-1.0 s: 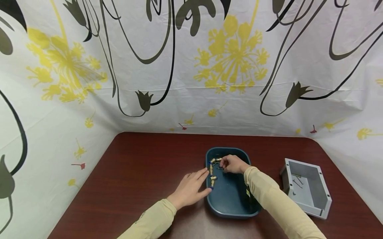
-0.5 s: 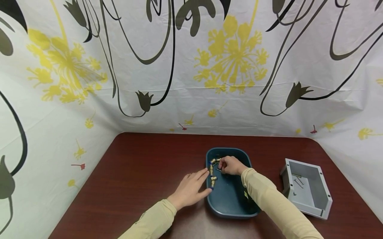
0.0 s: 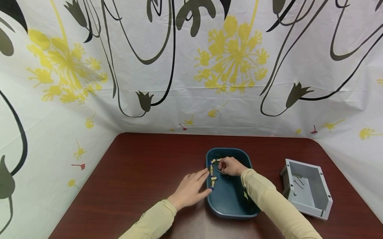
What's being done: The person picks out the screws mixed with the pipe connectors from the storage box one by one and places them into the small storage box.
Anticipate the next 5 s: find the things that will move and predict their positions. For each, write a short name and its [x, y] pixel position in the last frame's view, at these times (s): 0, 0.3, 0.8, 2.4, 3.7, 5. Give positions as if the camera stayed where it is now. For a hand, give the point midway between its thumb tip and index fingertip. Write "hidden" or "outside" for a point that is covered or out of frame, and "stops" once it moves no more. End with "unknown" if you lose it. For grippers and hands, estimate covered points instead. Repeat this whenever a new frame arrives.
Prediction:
long metal screw: [220, 171] [220, 170] [221, 163] [252, 155] [293, 159] hidden
right hand: [225, 171] [226, 169] [228, 163] [258, 156] [300, 162] [299, 163]

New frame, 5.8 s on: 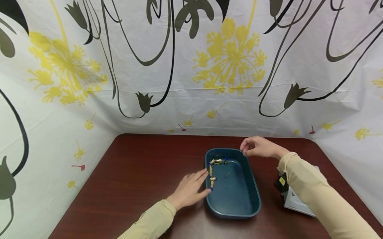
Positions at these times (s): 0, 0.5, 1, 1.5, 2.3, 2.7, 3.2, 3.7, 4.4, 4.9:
short metal screw: [227, 175] [227, 175] [227, 175] [227, 175] [226, 175] [225, 174] [224, 167] [226, 159] [240, 151] [258, 152]
right hand: [246, 153] [229, 159] [227, 168] [228, 173] [228, 176] [227, 175] [228, 167] [230, 160] [243, 152] [262, 152]

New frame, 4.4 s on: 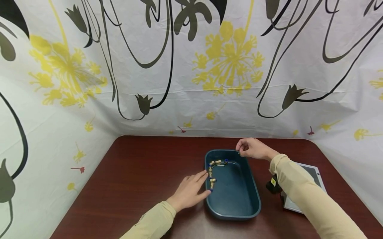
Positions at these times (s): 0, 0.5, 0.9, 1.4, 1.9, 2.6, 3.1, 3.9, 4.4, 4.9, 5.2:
short metal screw: [239, 152] [257, 153] [272, 156] [290, 159] [298, 164] hidden hidden hidden hidden hidden hidden
right hand: [242, 153] [261, 153] [275, 155] [293, 160] [301, 164] [299, 165] [274, 155] [231, 157] [224, 163] stops

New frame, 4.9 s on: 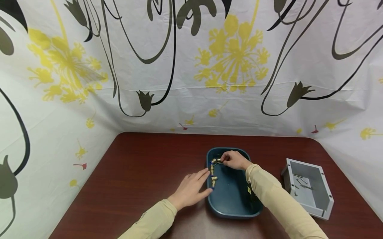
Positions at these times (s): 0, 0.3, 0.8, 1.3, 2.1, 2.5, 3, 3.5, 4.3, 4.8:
silver metal screw: [221, 163] [221, 163] [221, 165] [221, 168] [219, 170] [219, 167] [224, 162] [234, 159] [259, 155] [276, 155]
right hand: [226, 162] [226, 162] [226, 166] [224, 169] [223, 171] [225, 167] [230, 163] [240, 159] [265, 156] [282, 156]

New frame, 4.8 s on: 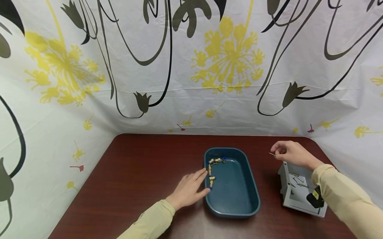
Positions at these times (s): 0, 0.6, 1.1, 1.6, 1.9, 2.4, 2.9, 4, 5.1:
silver metal screw: [272, 154] [291, 157] [300, 164] hidden hidden hidden hidden hidden hidden
right hand: [278, 155] [296, 159] [303, 163] [302, 166] [297, 162] [276, 154] [249, 150] [222, 158] [218, 164]

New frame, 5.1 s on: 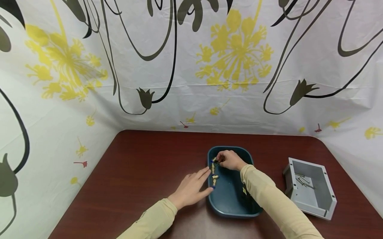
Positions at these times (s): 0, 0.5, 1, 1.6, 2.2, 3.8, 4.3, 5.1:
small dark screw: hidden hidden hidden hidden [218, 165] [238, 151] [252, 150] [279, 151]
right hand: [222, 162] [222, 165] [222, 166] [222, 166] [222, 164] [241, 152] [256, 150] [282, 151]

